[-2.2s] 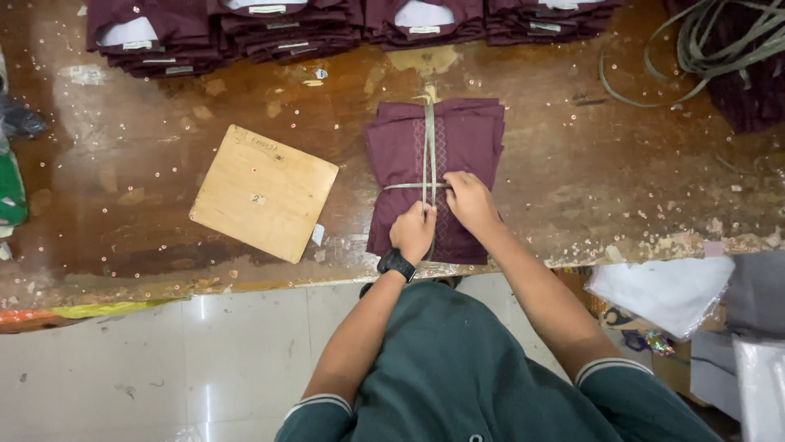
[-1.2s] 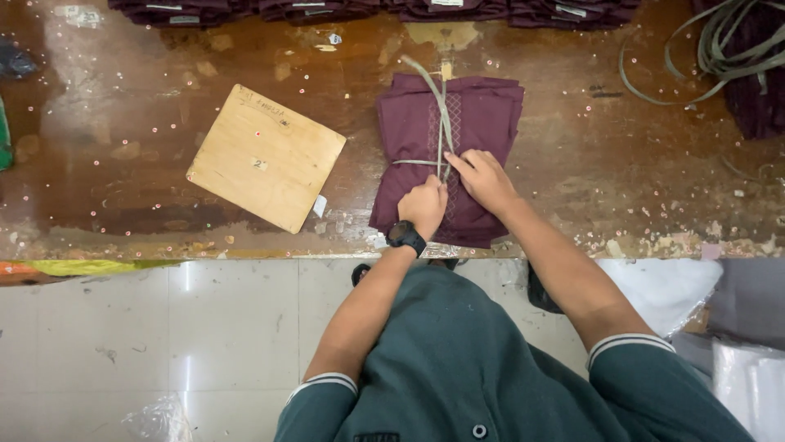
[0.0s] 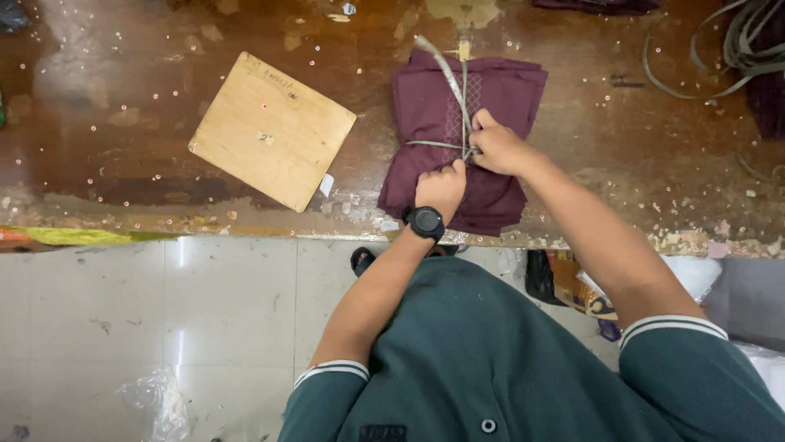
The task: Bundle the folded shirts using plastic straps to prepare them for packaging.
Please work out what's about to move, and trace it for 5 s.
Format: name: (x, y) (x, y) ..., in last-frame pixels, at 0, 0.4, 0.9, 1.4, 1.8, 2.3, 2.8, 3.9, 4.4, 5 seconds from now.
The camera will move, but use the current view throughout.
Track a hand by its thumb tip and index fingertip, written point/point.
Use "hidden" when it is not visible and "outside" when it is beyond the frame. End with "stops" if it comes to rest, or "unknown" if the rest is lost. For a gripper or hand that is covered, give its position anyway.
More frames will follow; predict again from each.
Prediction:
bundle of folded maroon shirts: (462, 142) (463, 145) (463, 140) (454, 142) (450, 142) (447, 136) (462, 124) (463, 107) (475, 125) (474, 124)
single gray-green plastic strap: (466, 147) (463, 148) (463, 146) (453, 147) (448, 148) (448, 149) (462, 126) (465, 113) (470, 130) (473, 119)
left hand: (452, 171)/(455, 176) (456, 174)/(453, 178) (461, 176)/(453, 178) (459, 177)/(446, 180) (454, 182)/(444, 184) (456, 176)/(444, 180) (463, 189)/(456, 189) (494, 112)/(480, 118) (489, 97)/(480, 93) (479, 98)/(469, 95)
right hand: (475, 159)/(475, 153) (482, 154)/(482, 154) (474, 161)/(472, 160) (462, 153)/(465, 152) (441, 151)/(440, 153) (455, 181)/(451, 185) (466, 55)/(467, 57) (459, 118)/(467, 112) (483, 149)/(469, 146) (549, 65)/(525, 78)

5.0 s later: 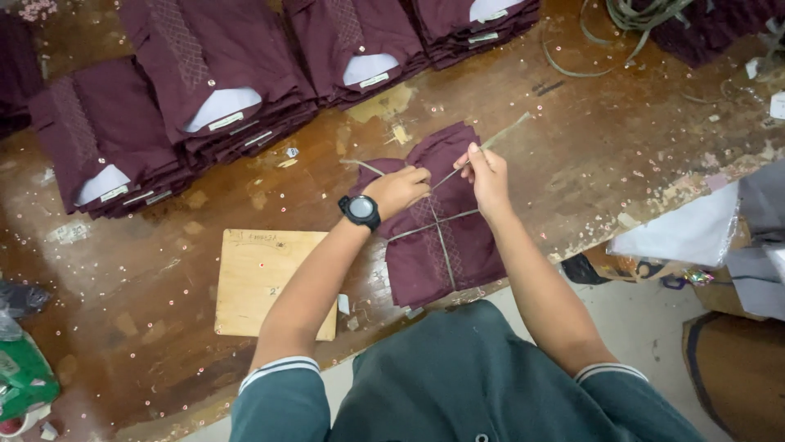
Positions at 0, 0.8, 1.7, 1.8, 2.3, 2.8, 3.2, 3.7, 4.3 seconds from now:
single gray-green plastic strap: (434, 214) (424, 206) (427, 212) (427, 211) (428, 218) (431, 226) (433, 223) (438, 223) (430, 232)
left hand: (430, 194)/(421, 194) (419, 192)/(419, 175) (417, 203)/(410, 188) (417, 202)/(413, 186) (422, 193)/(431, 189) (423, 196)/(433, 179) (425, 164)/(427, 148) (427, 167)/(431, 154) (424, 211)/(428, 210)
right hand: (472, 147)/(458, 163) (418, 204)/(426, 199) (425, 209)/(427, 206) (425, 210)/(427, 208) (404, 215)/(413, 214) (433, 212)/(440, 217) (443, 228)/(435, 234) (458, 256)/(452, 256) (440, 252)/(435, 250)

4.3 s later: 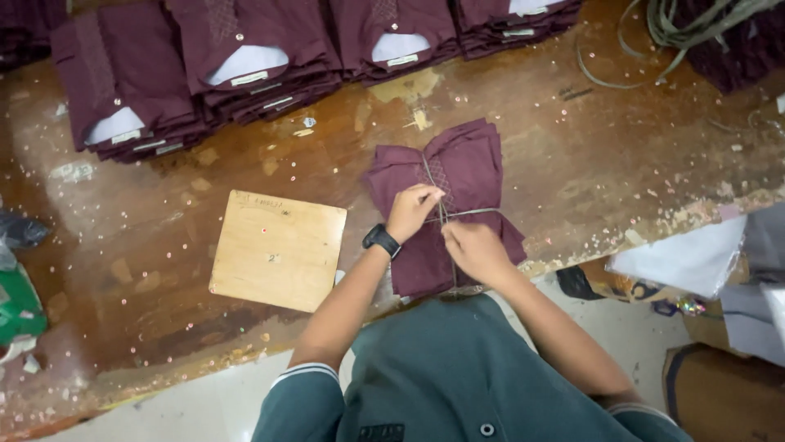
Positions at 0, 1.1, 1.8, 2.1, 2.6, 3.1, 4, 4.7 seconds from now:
left hand: (439, 192)/(443, 192) (434, 186)/(435, 191) (437, 188)/(431, 192) (436, 186)/(429, 188) (432, 191)/(427, 194) (433, 188)/(432, 190) (441, 189)/(438, 191) (426, 186)/(423, 188)
right hand: (451, 234)/(446, 232) (442, 191)/(437, 183) (441, 192)/(438, 183) (441, 189)/(443, 183) (443, 189)/(435, 182) (441, 189)/(442, 186) (445, 195)/(447, 192) (465, 204)/(464, 206)

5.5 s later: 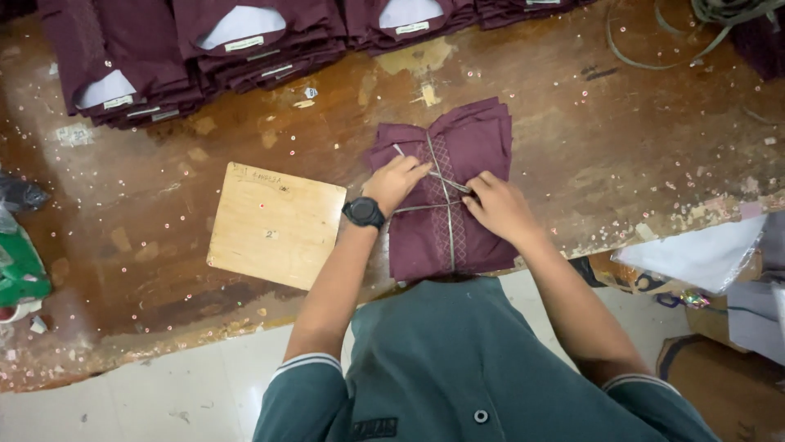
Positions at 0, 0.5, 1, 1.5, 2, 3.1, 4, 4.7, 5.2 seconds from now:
bundle of folded maroon shirts: (448, 194) (446, 195) (444, 193) (444, 193) (445, 190) (445, 194) (466, 154) (433, 176) (430, 178)
single gray-green plastic strap: (445, 193) (443, 195) (444, 194) (442, 194) (443, 191) (445, 198) (465, 162) (436, 169) (436, 169)
left hand: (420, 179)/(428, 172) (411, 193)/(413, 190) (406, 207)/(411, 203) (404, 208)/(408, 204) (407, 207)/(409, 204) (418, 218)/(415, 217) (342, 137)/(385, 133) (424, 169)/(416, 162) (426, 175)/(422, 165)
right hand: (466, 202)/(468, 193) (469, 202)/(469, 193) (467, 204)/(469, 194) (467, 203)/(468, 193) (467, 201)/(468, 192) (466, 200)/(471, 193) (552, 133)/(525, 108) (481, 184)/(485, 164) (442, 206)/(448, 175)

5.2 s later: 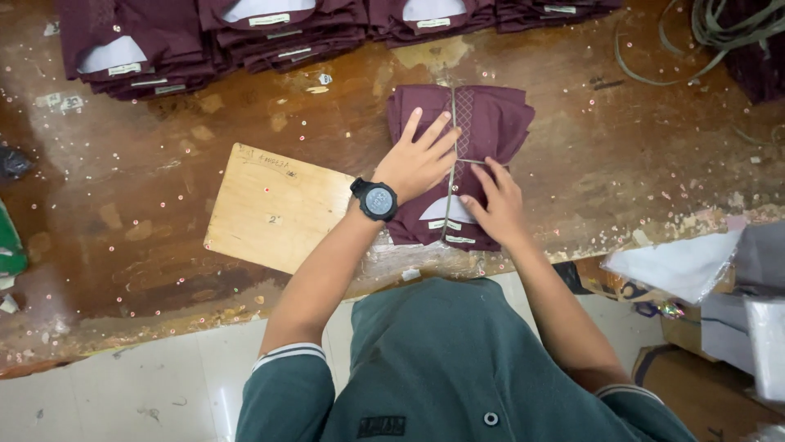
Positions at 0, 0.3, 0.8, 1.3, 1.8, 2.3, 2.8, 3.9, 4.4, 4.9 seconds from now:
bundle of folded maroon shirts: (455, 167) (453, 168) (453, 165) (448, 168) (446, 161) (453, 160) (473, 164) (569, 125) (632, 94) (631, 95)
single gray-green plastic strap: (455, 161) (455, 161) (455, 161) (455, 161) (455, 161) (455, 161) (463, 160) (557, 125) (617, 94) (614, 96)
bunch of gray-green plastic straps: (721, 29) (721, 29) (721, 29) (721, 29) (721, 29) (721, 29) (721, 29) (721, 29) (721, 29) outside
left hand: (453, 163)/(451, 153) (455, 180)/(461, 156) (439, 207)/(446, 178) (421, 192)/(399, 162) (419, 187)/(394, 164) (444, 214)/(444, 182) (433, 176)/(418, 168) (545, 136)/(515, 138) (607, 102)/(569, 117) (606, 102)/(572, 116)
right hand: (463, 196)/(472, 166) (458, 210)/(467, 175) (462, 211)/(469, 181) (490, 192)/(502, 174) (488, 189)/(503, 175) (495, 189)/(509, 174) (508, 197)/(523, 173) (616, 160)/(611, 150) outside outside

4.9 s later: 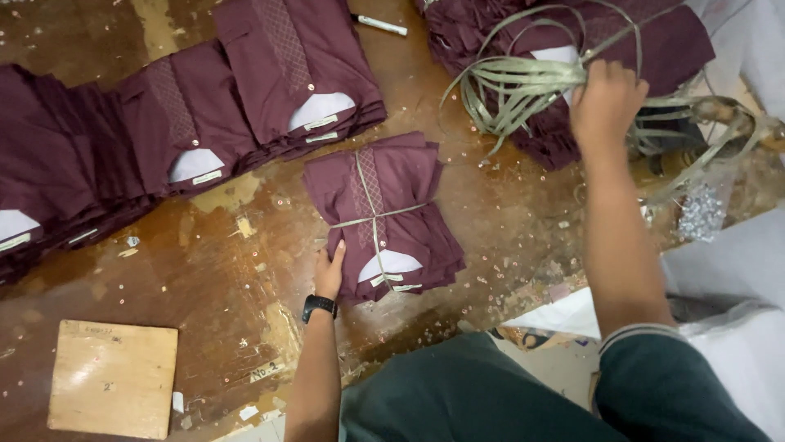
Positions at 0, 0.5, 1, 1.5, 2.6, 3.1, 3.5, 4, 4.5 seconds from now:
bundle of folded maroon shirts: (381, 219) (376, 226) (295, 279) (290, 277) (271, 296) (337, 243) (624, 43) outside outside
single gray-green plastic strap: (374, 217) (373, 218) (286, 279) (282, 282) (273, 287) (342, 246) outside outside outside
bunch of gray-green plastic straps: (586, 92) (494, 224) (440, 236) (446, 206) (483, 217) stops
left hand: (342, 242)/(337, 246) (338, 252)/(332, 257) (256, 308)/(256, 313) (253, 306)/(253, 310) (244, 318)/(249, 315) (262, 273)/(265, 270) unknown
right hand: (583, 84)/(590, 82) (465, 252)/(468, 251) (422, 250)/(448, 238) (502, 105)/(518, 98) (278, 301)/(309, 283) (389, 269)/(403, 240) (612, 106)/(632, 95) (663, 49)/(691, 17) (665, 47)/(684, 34)

